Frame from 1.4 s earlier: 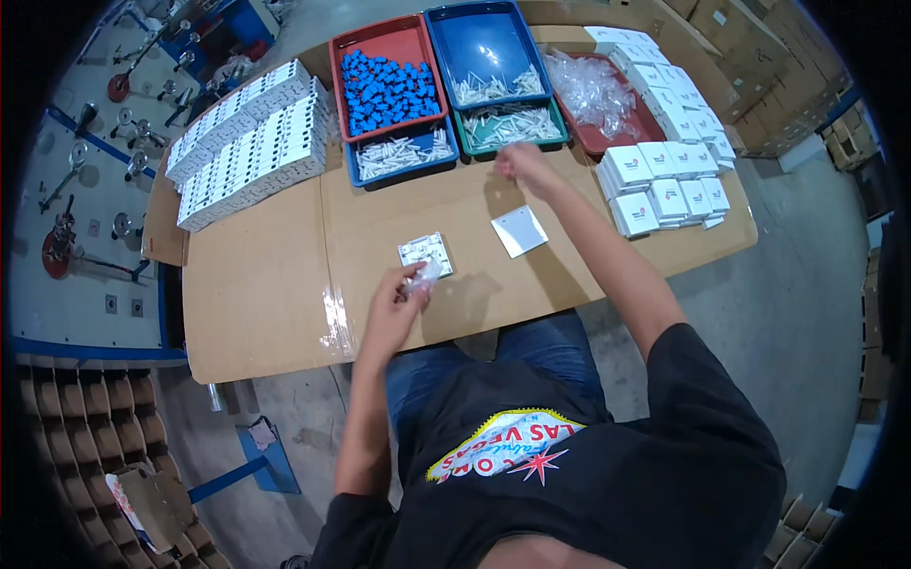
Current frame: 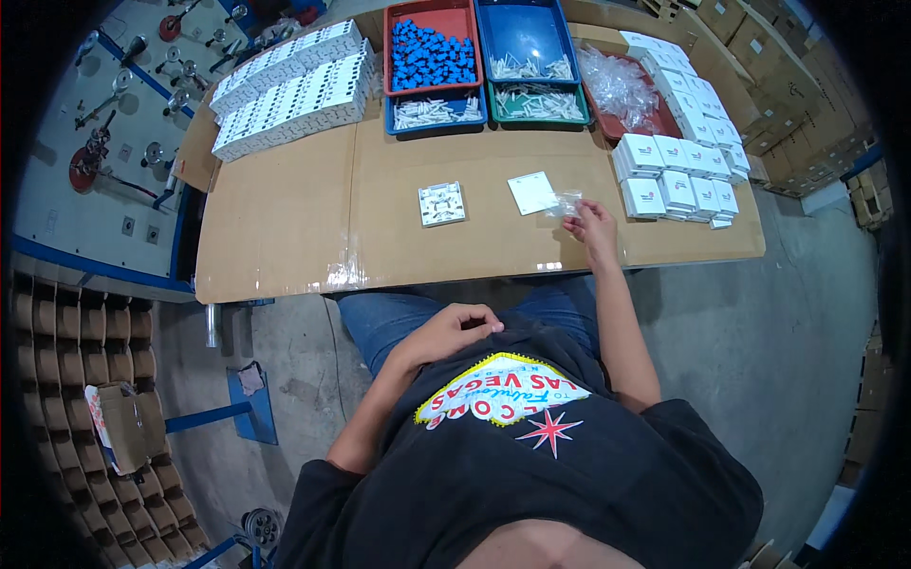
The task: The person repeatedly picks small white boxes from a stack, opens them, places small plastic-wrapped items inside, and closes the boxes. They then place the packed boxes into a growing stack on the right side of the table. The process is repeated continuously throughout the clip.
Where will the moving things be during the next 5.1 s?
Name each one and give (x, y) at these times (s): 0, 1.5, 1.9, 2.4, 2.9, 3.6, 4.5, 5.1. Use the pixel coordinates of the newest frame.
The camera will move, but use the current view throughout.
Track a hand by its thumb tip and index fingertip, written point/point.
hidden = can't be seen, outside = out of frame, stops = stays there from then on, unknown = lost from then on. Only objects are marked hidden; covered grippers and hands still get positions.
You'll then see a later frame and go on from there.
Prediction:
white plastic box base: (441, 203) (450, 213) (442, 211) (429, 247) (444, 231) (442, 207) (431, 200) (460, 215)
white square box lid: (532, 192) (532, 192) (532, 192) (523, 217) (525, 223) (473, 195) (445, 199) (464, 230)
small clear plastic bag: (565, 206) (609, 162) hidden hidden hidden hidden hidden hidden
left hand: (495, 330)/(497, 332) (452, 249)/(423, 205) (446, 236)/(415, 202) (404, 241)/(433, 221) (400, 210)/(448, 195) (417, 205)/(441, 171) (443, 208)/(444, 171) (458, 233)/(459, 214)
right hand: (578, 202)/(575, 201) (598, 175)/(605, 167) (564, 159)/(588, 146) (527, 216)/(539, 203) (543, 194)/(502, 195) (455, 223)/(475, 164) (447, 245)/(444, 187) (479, 237)/(480, 220)

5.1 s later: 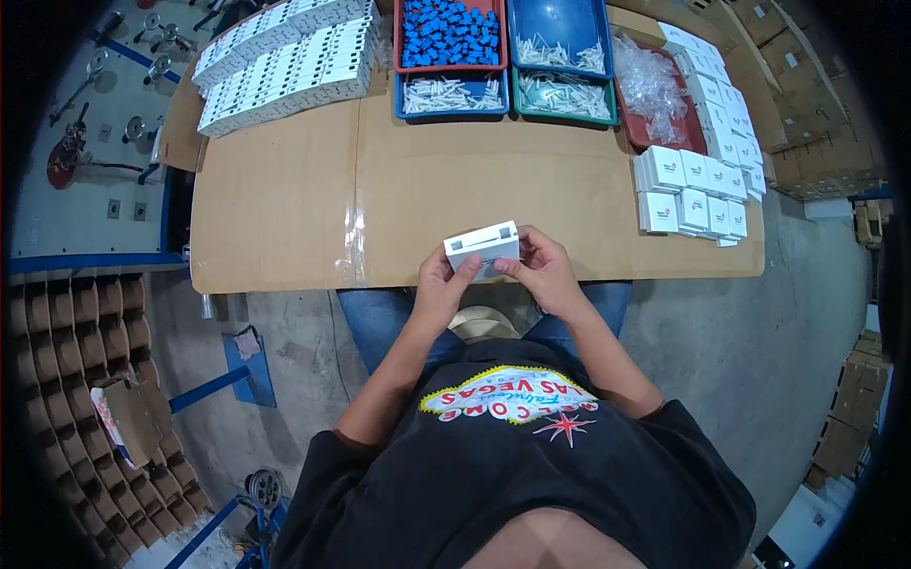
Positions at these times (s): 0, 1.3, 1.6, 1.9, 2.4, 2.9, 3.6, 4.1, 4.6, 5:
white plastic box base: (481, 240) (617, 254) (740, 229) (724, 217) (726, 222) hidden hidden hidden hidden hidden
white square box lid: (484, 256) (626, 250) (744, 226) (728, 213) (728, 217) stops
left hand: (477, 257)/(477, 231) (527, 239)/(517, 214) (505, 246)/(503, 225) (504, 247)/(503, 227) (505, 247)/(506, 227) (507, 247)/(506, 227) (392, 210)/(380, 195) (362, 192)/(339, 183) stops
right hand: (498, 261)/(499, 240) (618, 282)/(632, 242) (731, 225)/(751, 232) (725, 215)/(742, 223) (734, 218)/(742, 229) (639, 231)/(652, 218) (585, 209)/(589, 189) (363, 21)/outside (356, 16)/outside (364, 8)/outside

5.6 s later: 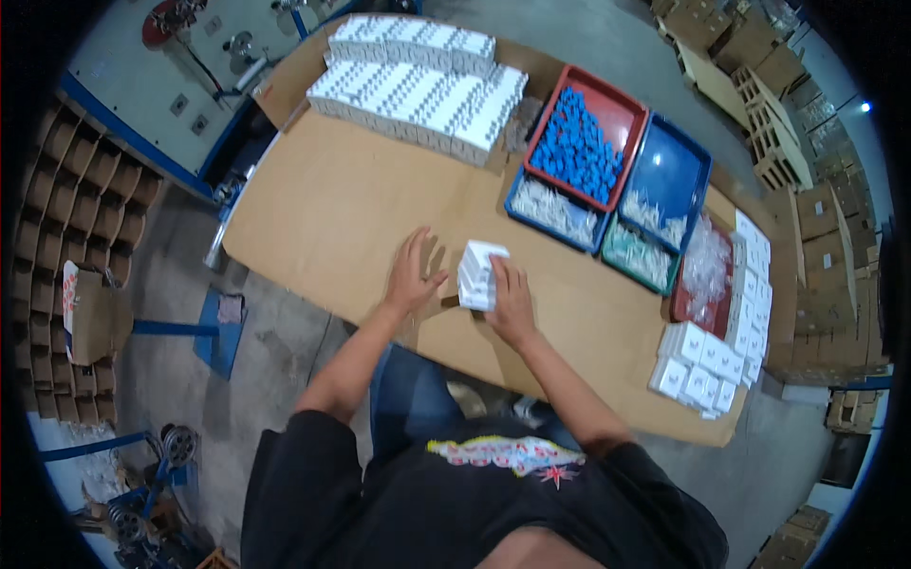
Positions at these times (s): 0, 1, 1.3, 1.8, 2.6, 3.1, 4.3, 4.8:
small stack of white boxes: (481, 275) (482, 310) stops
white plastic box base: hidden (496, 330) (506, 378) (521, 375) (519, 371) (499, 361) (517, 363) (500, 362)
white square box lid: hidden (506, 329) (515, 382) (599, 347) stops
small blue plastic connector: hidden hidden hidden (537, 364) (541, 355) (564, 349) hidden hidden
clear packet of white parts: hidden hidden hidden (522, 380) (524, 374) (502, 363) (527, 367) (557, 334)
left hand: (452, 273)/(427, 233) (475, 348)/(443, 297) (497, 344)/(527, 357) (501, 344)/(538, 353) (520, 383)/(537, 352) (502, 367)/(506, 338) (503, 337)/(525, 335) (484, 336)/(509, 336)
right hand: (487, 300)/(492, 262) (492, 346)/(512, 300) (495, 399)/(512, 355) (591, 345)/(602, 326) (531, 359)/(531, 355) (552, 357)/(556, 345) (533, 370)/(533, 363) (583, 353)/(598, 332)

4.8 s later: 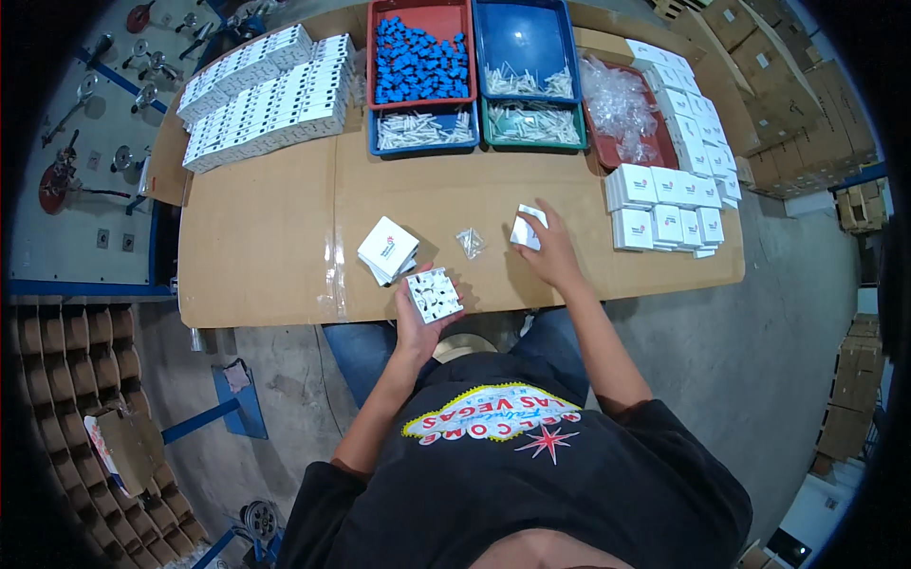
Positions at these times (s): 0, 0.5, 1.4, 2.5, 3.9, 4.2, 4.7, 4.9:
white plastic box base: (434, 294) (461, 286) (457, 288) (459, 280) (479, 251) (476, 261) (475, 306) (475, 320)
white square box lid: (530, 228) (495, 268) (469, 286) (470, 279) (475, 268) (479, 273) (486, 305) (489, 314)
left hand: (402, 277)/(433, 265) (428, 263)/(466, 257) (438, 263)/(476, 266) (482, 300)/(490, 289) (480, 289)/(466, 256) (473, 284)/(468, 253) (475, 288)/(473, 267) (487, 300)/(483, 279)
right hand: (518, 246)/(522, 218) (491, 292)/(496, 245) (472, 321)/(460, 272) (474, 229)/(472, 242) (495, 271)/(498, 249) (494, 285)/(493, 255) (496, 298)/(502, 275) (506, 327)/(506, 270)

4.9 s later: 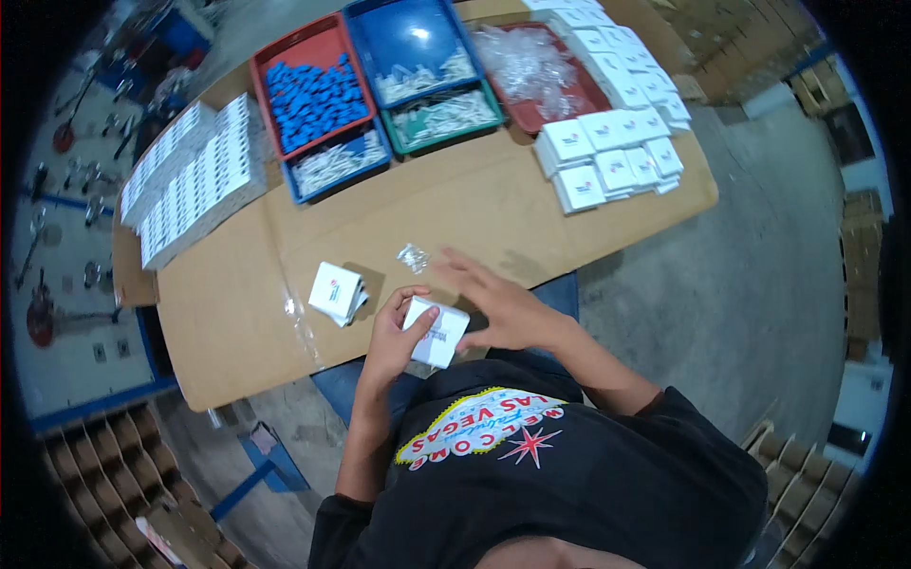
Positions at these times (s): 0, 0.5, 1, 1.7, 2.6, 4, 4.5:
white plastic box base: (433, 337) (572, 205) (639, 171) hidden hidden hidden hidden
white square box lid: (437, 331) (582, 199) (644, 165) stops
white plastic box base: hidden hidden hidden hidden (334, 289) (412, 298) (427, 303)
white square box lid: (335, 290) (335, 290) (335, 290) (335, 290) (333, 283) (426, 293) (467, 233)
left hand: (437, 315)/(429, 293) (441, 288)/(438, 271) (451, 311)/(450, 296) (425, 315)/(423, 297) (354, 305)/(301, 278) (394, 287)/(429, 273) (399, 294)/(430, 273)
right hand: (461, 338)/(441, 282) (570, 225)/(598, 196) (628, 175)/(653, 175) (633, 177)/(652, 169) (436, 264)/(433, 251) (415, 331)/(408, 272) (466, 256)/(465, 220)

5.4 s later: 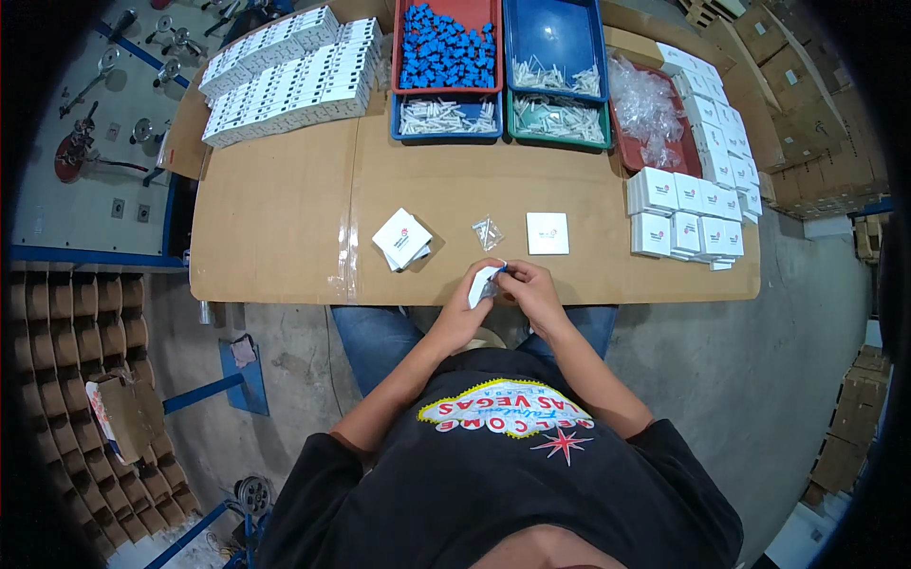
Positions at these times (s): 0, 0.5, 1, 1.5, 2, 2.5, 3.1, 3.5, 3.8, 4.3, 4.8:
white plastic box base: (484, 286) (484, 280) (484, 285) (258, 298) (367, 305) (478, 294) (460, 283) (472, 269) (476, 270) (477, 273) (480, 265)
white square box lid: (548, 233) (548, 233) (548, 233) (548, 233) (548, 233) (548, 233) (548, 233) (551, 234) (501, 278) (489, 276) (494, 271)
small blue plastic connector: (503, 269) (501, 266) (489, 268) (477, 271) (453, 9) hidden hidden hidden hidden hidden hidden
clear packet of white parts: hidden hidden hidden (253, 298) (360, 306) (484, 290) (496, 231) stops
left hand: (489, 303)/(499, 265) (489, 294)/(500, 263) (479, 306)/(492, 267) (256, 294)/(242, 274) (360, 298)/(361, 275) (476, 278)/(484, 270) (437, 260)/(469, 265) (449, 248)/(479, 247) (463, 248)/(494, 255) (463, 248)/(489, 255) (490, 276)/(490, 261)
right hand: (496, 276)/(493, 270) (498, 272)/(491, 266) (490, 273)/(482, 246) (483, 271)/(476, 265) (455, 113)/(455, 112) (488, 295)/(486, 285) (513, 259)/(527, 228) (539, 248)/(560, 215) (504, 306)/(506, 257) (492, 307)/(488, 258) (498, 305)/(494, 256)

